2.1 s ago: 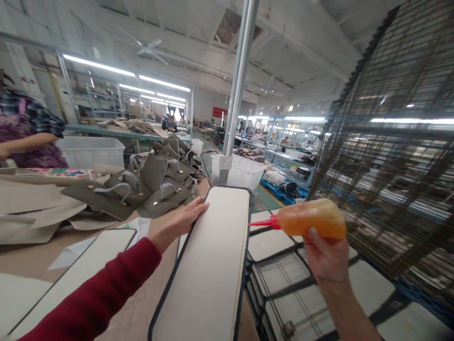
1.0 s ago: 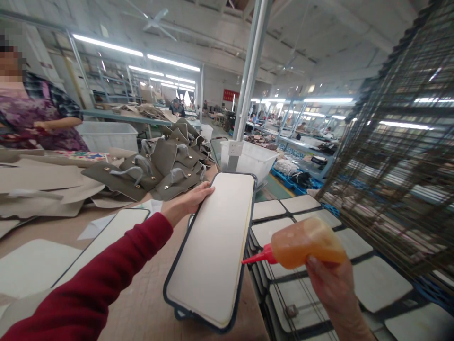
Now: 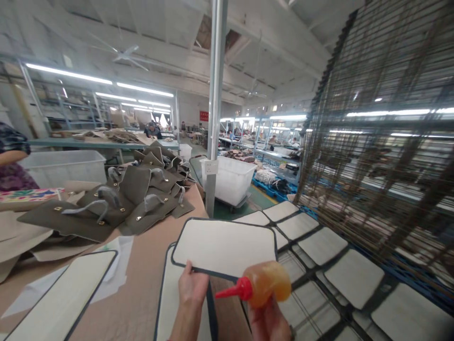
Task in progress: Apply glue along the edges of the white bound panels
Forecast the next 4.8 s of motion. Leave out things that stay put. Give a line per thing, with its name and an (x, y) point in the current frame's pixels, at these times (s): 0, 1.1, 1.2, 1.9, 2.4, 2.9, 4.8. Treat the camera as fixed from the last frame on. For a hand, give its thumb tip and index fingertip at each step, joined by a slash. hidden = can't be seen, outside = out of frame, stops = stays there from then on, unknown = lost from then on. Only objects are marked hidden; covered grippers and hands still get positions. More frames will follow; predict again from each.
glue bottle with red nozzle: (262, 284) (302, 305) (306, 307) (333, 255) (334, 266) (335, 277) (351, 298)
white panel with dark binding: (226, 249) (228, 268) (221, 270) (197, 294) (196, 294) (195, 291) (186, 293)
left hand: (193, 259)/(196, 245) (237, 248)/(247, 241) (233, 249)/(245, 244) (214, 263)/(232, 255) (212, 262)/(230, 255) (214, 259)/(229, 254) (204, 252)/(215, 246)

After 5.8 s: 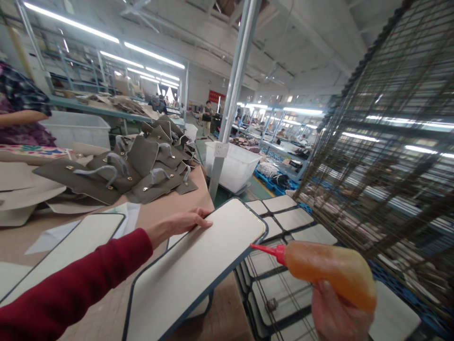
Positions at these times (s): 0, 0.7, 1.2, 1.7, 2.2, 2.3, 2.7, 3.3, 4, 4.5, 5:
glue bottle with red nozzle: (326, 268) (315, 266) (318, 270) (318, 275) (317, 280) (317, 280) (316, 284) (316, 273) (316, 259) (288, 279) (305, 241)
white panel with dark binding: (195, 265) (200, 264) (207, 262) (213, 258) (214, 253) (215, 253) (218, 250) (218, 244) (213, 245) (213, 242) (220, 252)
left hand: (215, 228)/(222, 225) (222, 223)/(223, 223) (227, 220)/(224, 217) (228, 215)/(223, 209) (227, 212)/(226, 208) (227, 212)/(226, 206) (229, 210)/(227, 206) (227, 206)/(225, 201) (227, 205)/(222, 197) (225, 203)/(221, 196) (236, 210)/(238, 208)
right hand: (315, 272)/(336, 262) (303, 271)/(323, 258) (305, 275)/(321, 265) (303, 281)/(321, 271) (302, 288)/(308, 269) (303, 292)/(310, 273) (301, 295)/(311, 272) unknown

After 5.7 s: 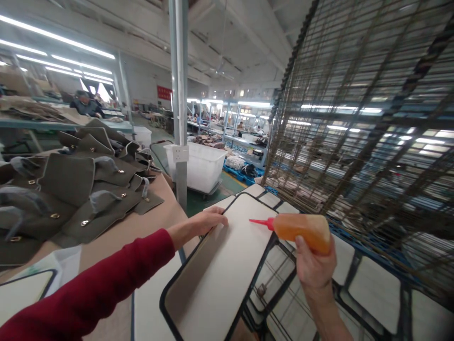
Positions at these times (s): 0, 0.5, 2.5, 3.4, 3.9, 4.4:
glue bottle with red nozzle: (301, 230) (326, 233) hidden hidden hidden (372, 282)
white panel with dark binding: (221, 265) (245, 268) (252, 264) stops
left hand: (227, 225)/(227, 219) (257, 231)/(258, 225) (262, 234)/(262, 226) (259, 241)/(260, 237) (241, 249)/(228, 239) (233, 269)/(227, 261)
right hand: (296, 241)/(314, 229) (321, 245)/(339, 232) unknown

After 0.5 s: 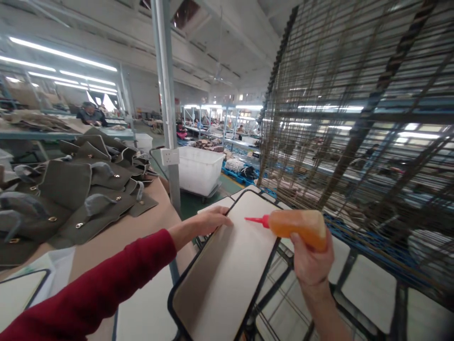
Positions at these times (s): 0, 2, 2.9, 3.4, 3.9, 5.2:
glue bottle with red nozzle: (297, 226) hidden hidden hidden (353, 277) (281, 240)
white panel with dark binding: (227, 265) (243, 263) (248, 267) (249, 264) (247, 265) (249, 259)
left hand: (232, 227)/(235, 221) (250, 232)/(251, 225) (251, 241)/(252, 237) (232, 249)/(219, 239) (224, 270)/(219, 262) unknown

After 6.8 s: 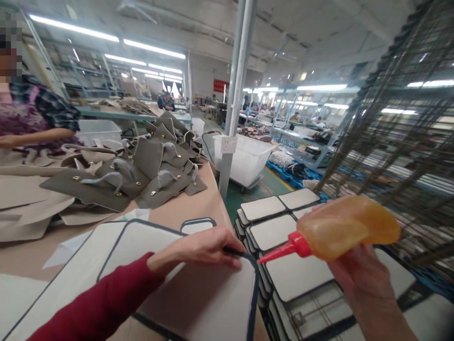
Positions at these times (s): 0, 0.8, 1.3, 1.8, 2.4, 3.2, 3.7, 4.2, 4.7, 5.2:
glue bottle with red nozzle: (342, 228) (398, 281) (388, 272) (372, 269) (355, 265) (351, 277) (353, 280) (348, 273) (337, 254) (324, 248)
white panel with dark binding: (184, 284) outside outside outside outside (168, 335) (151, 337) (159, 338) (181, 319) (175, 324)
left hand: (244, 271)/(241, 271) outside (280, 324)/(267, 313) (259, 290)/(252, 287) (246, 267)/(242, 267) (233, 251)/(233, 253) (223, 239)/(221, 244) (215, 224)/(216, 225) (212, 218)/(211, 218) (209, 217)/(211, 217)
right hand: (347, 237)/(339, 217) (392, 292)/(373, 244) (377, 285)/(377, 249) unknown

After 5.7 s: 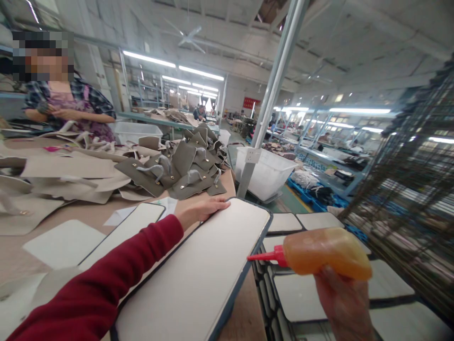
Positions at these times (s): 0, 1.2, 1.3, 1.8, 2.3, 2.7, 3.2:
glue bottle with red nozzle: (323, 253) (314, 267) (314, 267) (310, 268) (306, 272) (307, 276) hidden
white panel with dark binding: (199, 270) (209, 263) (209, 263) (211, 259) (209, 255) (207, 250) (205, 241)
left hand: (235, 205)/(232, 206) (230, 196)/(227, 197) (229, 195)/(226, 197) (223, 194)/(223, 195) (215, 194)/(218, 195) (210, 193)/(213, 194) (204, 191)/(204, 192)
right hand: (320, 261)/(335, 245) (310, 275)/(319, 261) (309, 274)/(319, 259) (305, 280)/(314, 251) (304, 287)/(309, 259) (300, 288)/(307, 255) unknown

